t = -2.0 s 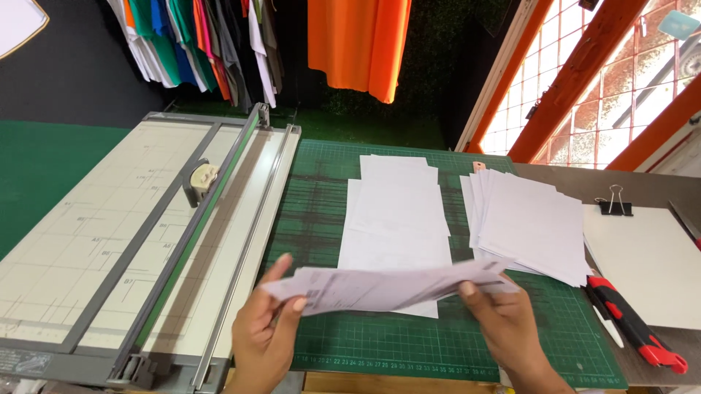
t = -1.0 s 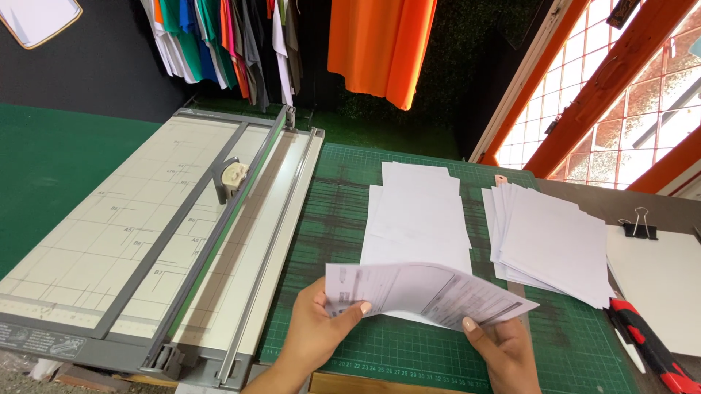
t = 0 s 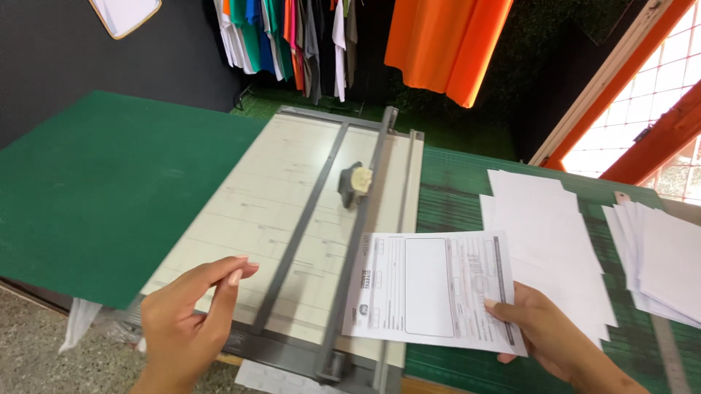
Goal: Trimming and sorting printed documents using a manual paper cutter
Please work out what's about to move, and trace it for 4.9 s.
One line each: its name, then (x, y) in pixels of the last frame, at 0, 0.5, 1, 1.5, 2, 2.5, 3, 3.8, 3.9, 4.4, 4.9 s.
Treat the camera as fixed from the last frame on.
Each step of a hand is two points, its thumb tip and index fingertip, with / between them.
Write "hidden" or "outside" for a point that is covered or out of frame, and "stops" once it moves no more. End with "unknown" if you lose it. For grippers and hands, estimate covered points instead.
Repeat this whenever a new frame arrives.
bunch of printed white forms: (433, 288) (373, 261) (371, 261) (357, 265) (353, 262) (354, 264) (356, 266) (371, 269) (372, 270) (388, 262) (457, 256)
paper cutter's hinged rail with sliding blade head: (356, 183) (356, 183) (356, 183) (348, 185) (393, 199) (395, 198) (364, 326) (366, 351) (369, 353) (329, 349) (314, 345)
left hand: (240, 275)/(252, 262) (264, 225)/(262, 225) (303, 273)/(316, 241) (296, 267)/(321, 238) (295, 265)/(321, 238) (296, 268)/(323, 239) (297, 272)/(326, 240) (360, 380)/(376, 373) (363, 380)/(378, 376) (307, 374)/(320, 366) (303, 383)/(308, 361)
right hand: (483, 304)/(472, 296) (417, 277)/(412, 272) (408, 276)/(405, 272) (318, 183)/(327, 156) (370, 193)/(378, 184) (376, 193)/(381, 194) (368, 329)/(357, 297) (416, 255)/(423, 260) (409, 260)/(417, 261) (427, 264)/(424, 258) (508, 266)/(503, 256)

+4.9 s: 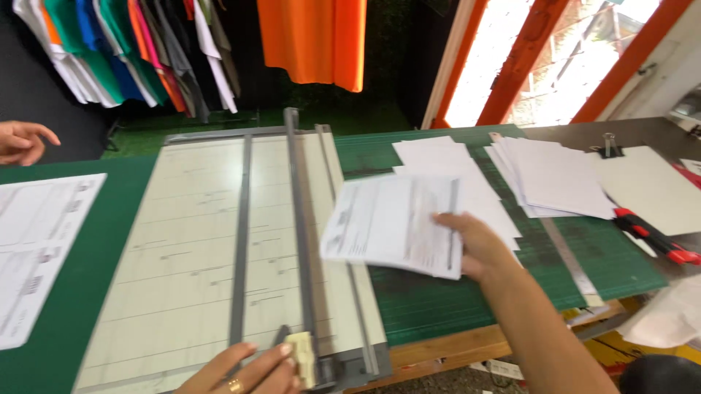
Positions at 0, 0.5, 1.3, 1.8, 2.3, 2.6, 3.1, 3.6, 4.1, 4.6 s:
bunch of printed white forms: (394, 224) (568, 148) (556, 175) stops
bunch of printed white forms: (440, 164) (440, 164) (440, 164) (440, 164) (440, 164) (440, 201) (438, 202) (434, 203) (438, 203) (428, 189)
left hand: outside/(297, 374) (456, 384)/(453, 357) (439, 240)/(433, 218) (472, 241)/(460, 212) (477, 252)/(461, 219) (461, 245)/(454, 226) (484, 235)/(433, 207) (495, 248)/(462, 204) (502, 257)/(463, 207) (449, 218)/(455, 202)
right hand: (436, 217)/(429, 210) (611, 186)/(601, 163) (483, 222)/(467, 198) (494, 223)/(474, 197) (510, 215)/(494, 169) (525, 246)/(496, 180) (502, 232)/(490, 176) (493, 227)/(481, 188) (504, 189)/(490, 175) (491, 223)/(479, 199)

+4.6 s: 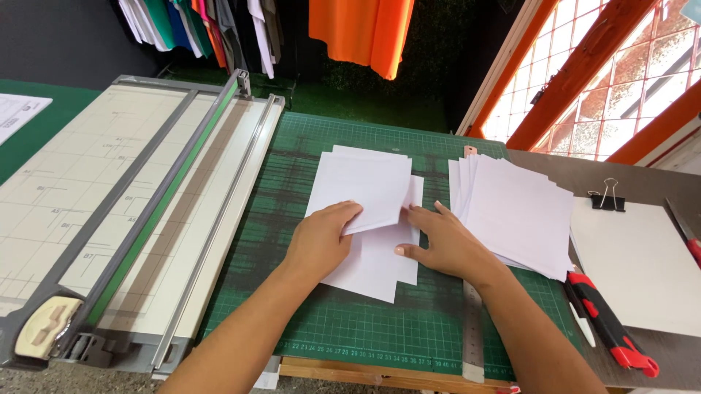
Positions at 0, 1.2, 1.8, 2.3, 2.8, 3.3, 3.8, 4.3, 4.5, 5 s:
bunch of printed white forms: (361, 193) (384, 188) (387, 193) (358, 198) (208, 214) (169, 211) (184, 215) (179, 222) stops
paper cutter's hinged rail with sliding blade head: (46, 325) (46, 325) (46, 325) (46, 325) (46, 325) (46, 325) (46, 325) (79, 313) (138, 317) (205, 187)
left hand: (345, 228)/(362, 212) (350, 202)/(332, 180) (347, 210)/(338, 192) (261, 229)/(190, 150) outside (93, 228)/(116, 188) (115, 233)/(135, 197) (117, 245)/(146, 209) (120, 243)/(154, 206) (112, 249)/(148, 207)
right hand: (395, 248)/(399, 217) (432, 200)/(434, 183) (419, 214)/(421, 184) (414, 219)/(405, 200) (262, 221)/(262, 208) (233, 218)/(242, 207) (242, 208)/(272, 196) outside/(15, 335) (71, 329)/(111, 338) (198, 169)/(187, 189)

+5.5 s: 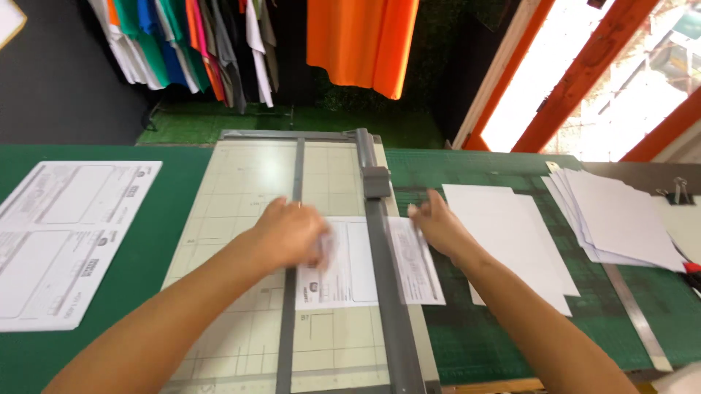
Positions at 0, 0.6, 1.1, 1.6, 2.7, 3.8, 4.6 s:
bunch of printed white forms: (368, 260) (379, 252) (609, 229) (625, 214) (610, 213) stops
bunch of printed white forms: (509, 241) (509, 241) (509, 241) (509, 241) (512, 321) (538, 284) (523, 274)
paper cutter's hinged rail with sliding blade head: (377, 183) (346, 170) (344, 172) stops
left hand: (317, 263)/(322, 237) (355, 188)/(349, 170) (354, 186)/(350, 159) (468, 272)/(473, 239) (488, 342)/(466, 352) (536, 300)/(512, 274) (531, 302)/(502, 282)
right hand: (407, 215)/(419, 195) (418, 240)/(416, 227) (655, 232)/(650, 221) (621, 242)/(615, 227) (655, 273)/(587, 228) (604, 268)/(590, 251) (585, 269)/(568, 255)

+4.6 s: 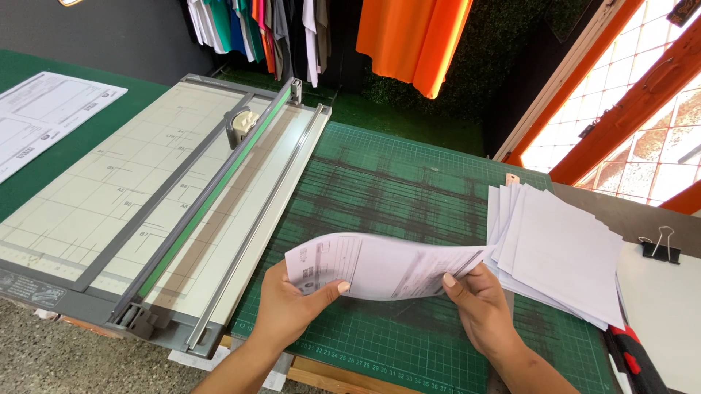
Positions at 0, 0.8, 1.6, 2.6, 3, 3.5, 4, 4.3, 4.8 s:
bunch of printed white forms: (386, 267) (298, 245) (236, 221) (231, 220) (214, 221) (208, 220) (223, 222) stops
paper cutter's hinged rail with sliding blade head: (242, 125) (242, 125) (242, 125) (242, 125) (236, 127) (290, 155) (285, 145) (241, 231) (218, 301)
left hand: (348, 285)/(338, 260) (88, 271)/(74, 234) (159, 226)/(188, 195) (152, 233)/(175, 203) (147, 231)/(171, 203) (142, 230)/(169, 201) (153, 238)/(185, 200) stops
right hand: (447, 278)/(440, 260) (349, 250)/(346, 263) (285, 231)/(280, 236) (272, 218)/(283, 225) (205, 127)/(222, 96) (263, 144)/(283, 140) (266, 142)/(269, 143) (210, 206)/(219, 210) (254, 226)/(292, 222)

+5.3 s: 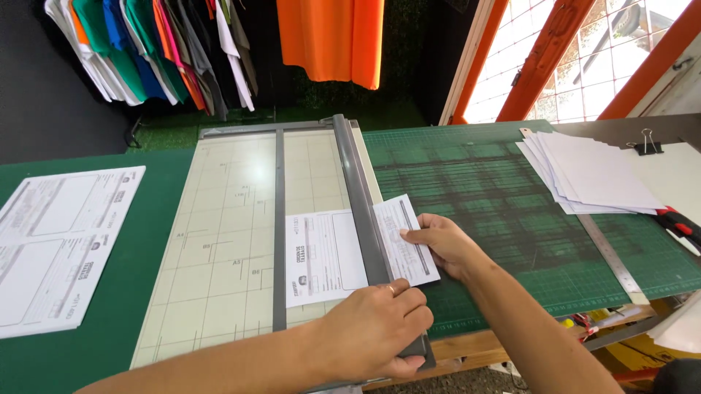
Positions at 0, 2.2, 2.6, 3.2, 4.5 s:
bunch of printed white forms: (359, 251) (506, 207) (634, 129) (628, 162) (614, 173)
paper cutter's hinged rail with sliding blade head: (403, 331) hidden hidden hidden (510, 88)
steel ruler: (586, 220) (586, 220) (586, 220) (609, 214) (697, 146)
right hand: (402, 234)/(405, 233) (530, 200)/(536, 190) (642, 171)/(620, 153) (596, 293)/(595, 267) outside/(650, 240)

